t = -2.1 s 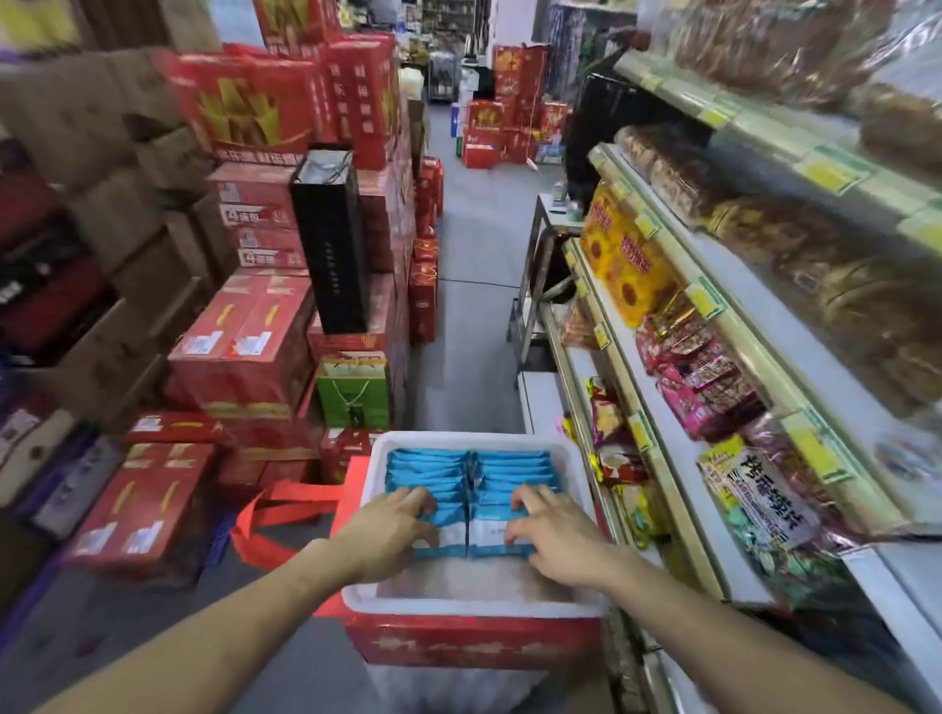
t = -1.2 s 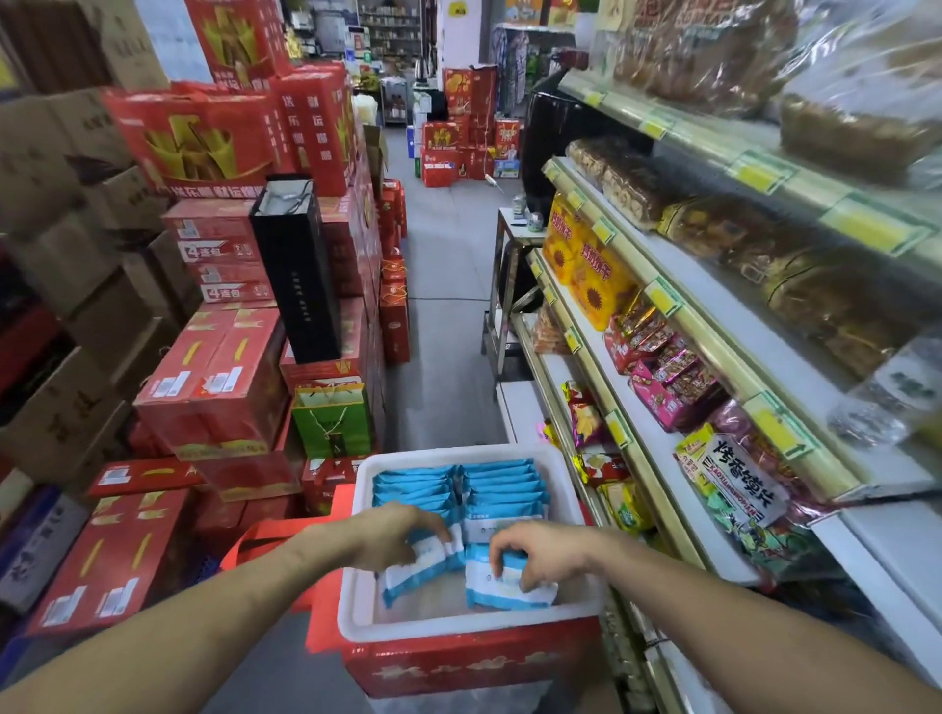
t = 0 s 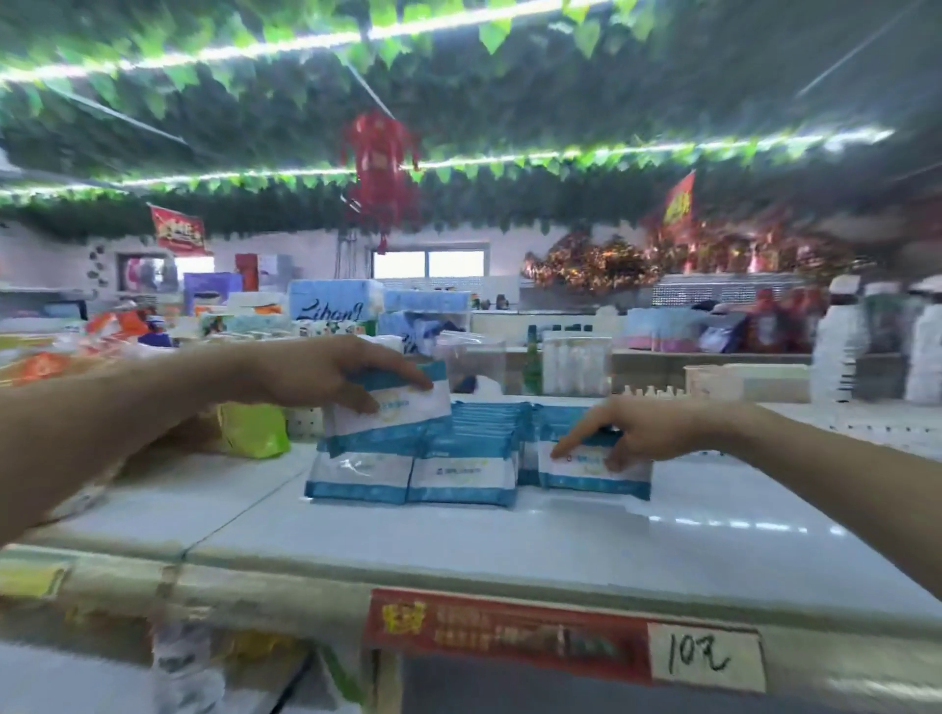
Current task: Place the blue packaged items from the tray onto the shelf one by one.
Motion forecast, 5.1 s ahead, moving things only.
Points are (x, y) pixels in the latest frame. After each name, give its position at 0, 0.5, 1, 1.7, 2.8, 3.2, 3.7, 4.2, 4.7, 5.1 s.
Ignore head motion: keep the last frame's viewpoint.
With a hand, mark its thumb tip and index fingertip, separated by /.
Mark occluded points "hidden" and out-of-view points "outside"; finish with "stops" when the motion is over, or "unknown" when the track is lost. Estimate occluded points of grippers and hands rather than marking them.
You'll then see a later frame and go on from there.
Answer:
blue and white wipes packet: (593, 455) (573, 456) hidden hidden hidden hidden hidden hidden hidden hidden
blue and white wipes packet: (387, 408) (486, 410) (570, 468) hidden hidden hidden hidden hidden hidden hidden
blue and white wipes packet: hidden hidden hidden hidden hidden hidden outside (16, 681) (581, 461) (570, 468)
blue and white wipes packet: hidden hidden hidden hidden hidden hidden hidden outside (328, 436) (457, 434)
left hand: (383, 401)/(433, 384) (481, 405)/(528, 387) (557, 461)/(607, 449) (222, 472)/(234, 443) unknown
right hand: (607, 463)/(553, 455) (584, 461)/(547, 420) (675, 438)/(645, 385) (295, 471)/(275, 442) outside outside outside (119, 637)/outside (594, 459)/(543, 458) (568, 463)/(531, 437)

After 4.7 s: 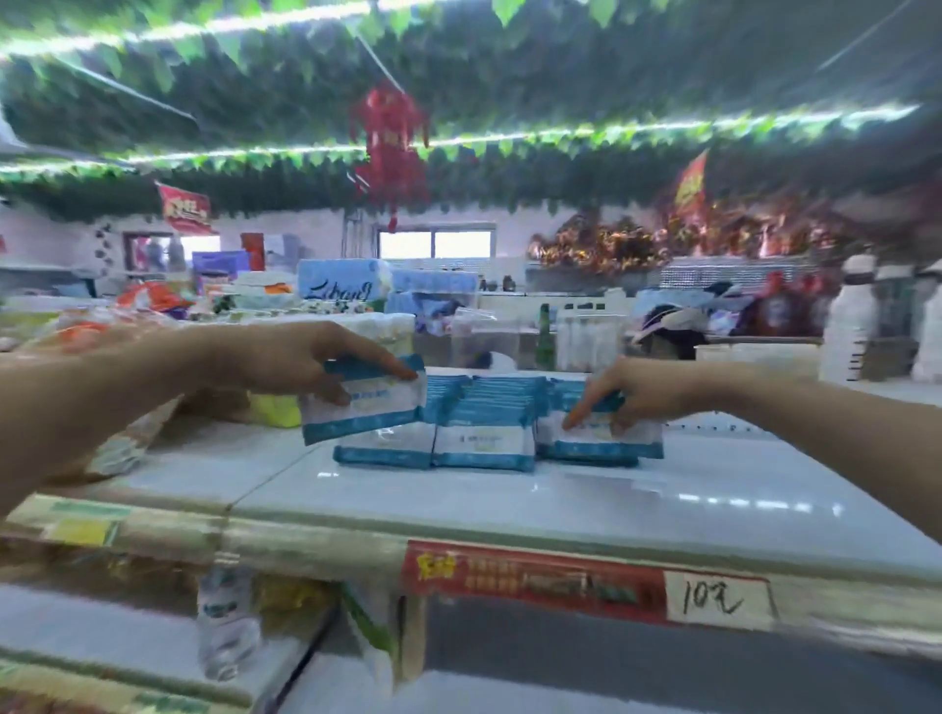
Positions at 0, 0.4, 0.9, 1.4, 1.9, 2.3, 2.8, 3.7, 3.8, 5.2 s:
blue and white wipes packet: (364, 400) (480, 403) (578, 446) stops
blue and white wipes packet: outside outside outside outside outside outside outside outside outside (146, 532)
left hand: (351, 395)/(414, 373) (469, 401)/(530, 382) (567, 442)/(627, 434) (524, 421)/(561, 389) outside/(4, 497) unknown
right hand: (611, 428)/(563, 426) (585, 433)/(549, 408) (703, 401)/(672, 373) (627, 397)/(594, 378) (106, 545)/(71, 508) outside outside outside outside (165, 533)/(58, 567)

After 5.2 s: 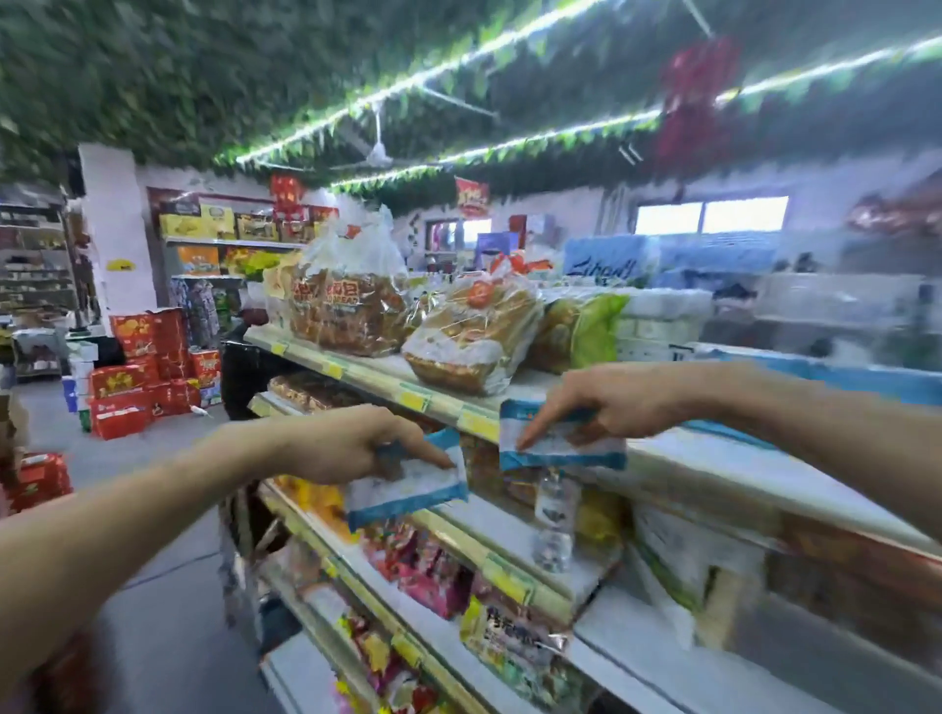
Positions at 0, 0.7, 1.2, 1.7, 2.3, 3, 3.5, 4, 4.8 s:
blue and white wipes packet: (561, 436) outside outside outside hidden hidden hidden hidden hidden
blue and white wipes packet: (406, 480) (880, 353) outside outside outside hidden hidden hidden hidden
left hand: (399, 465)/(453, 460) (862, 343)/outside outside outside outside (617, 361)/(626, 362) outside/(218, 709) outside outside
right hand: (579, 439)/(523, 442) outside outside outside outside (700, 368)/(669, 356) (316, 660)/(291, 652) outside outside

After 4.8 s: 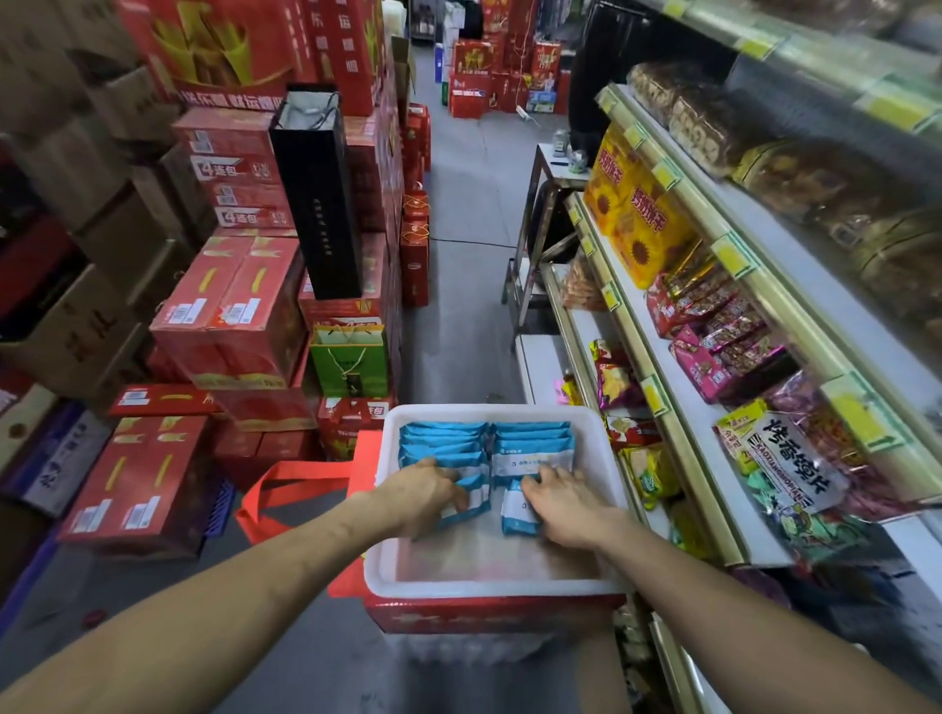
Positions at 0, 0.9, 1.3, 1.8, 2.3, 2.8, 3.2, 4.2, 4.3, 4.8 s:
blue and white wipes packet: (536, 511) outside hidden hidden hidden hidden hidden hidden hidden hidden
blue and white wipes packet: (453, 502) (828, 231) hidden hidden hidden hidden hidden hidden hidden hidden
left hand: (433, 507)/(461, 509) (789, 217)/(889, 229) unknown
right hand: (545, 525)/(532, 489) outside unknown

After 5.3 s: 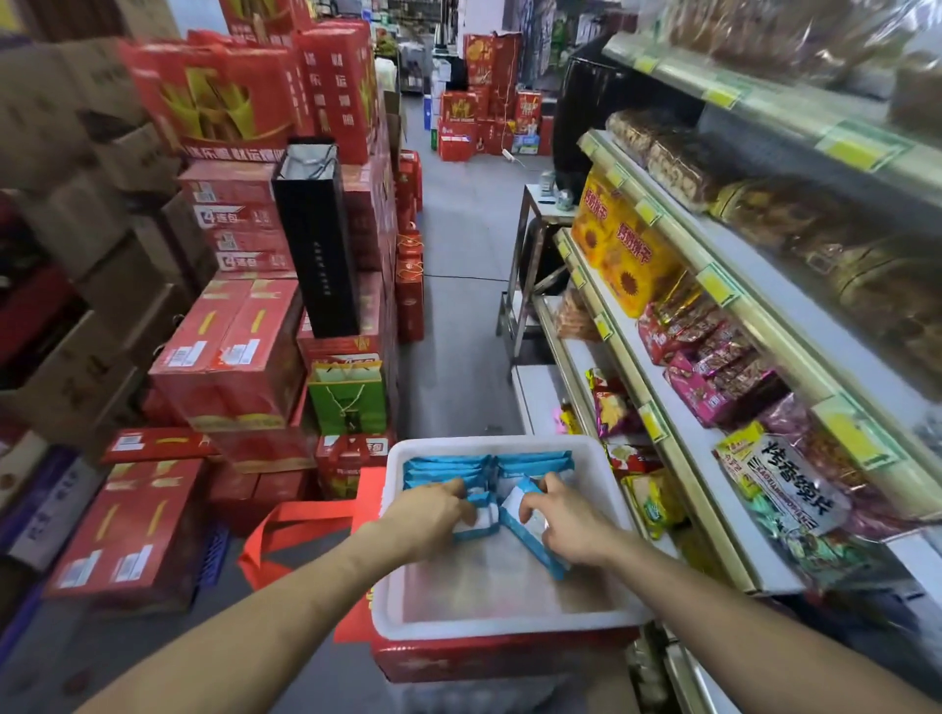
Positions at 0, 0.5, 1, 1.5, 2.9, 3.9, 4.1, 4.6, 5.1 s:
blue and white wipes packet: (536, 527) (583, 514) outside hidden hidden hidden hidden hidden hidden
blue and white wipes packet: (461, 518) (481, 515) (839, 303) hidden hidden hidden hidden hidden hidden
left hand: (447, 527)/(466, 522) (460, 510)/(511, 510) (811, 294)/(928, 308) unknown
right hand: (551, 530)/(525, 520) (598, 528)/(554, 497) outside unknown

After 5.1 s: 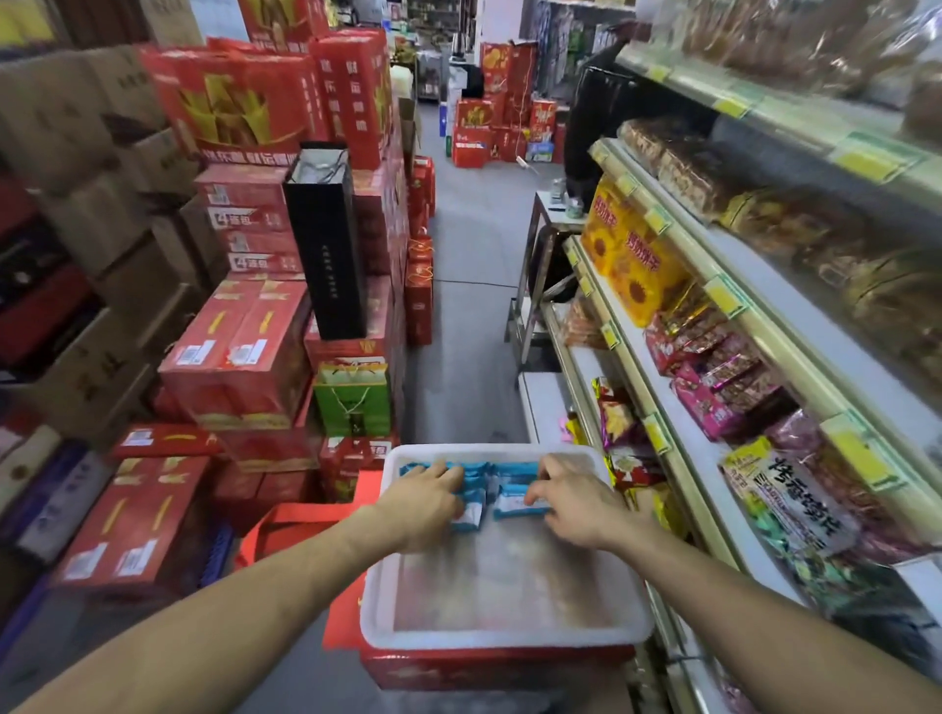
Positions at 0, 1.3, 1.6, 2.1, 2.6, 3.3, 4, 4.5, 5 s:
blue and white wipes packet: (447, 511) outside hidden hidden hidden hidden hidden hidden hidden
left hand: (440, 522)/(434, 519) outside unknown

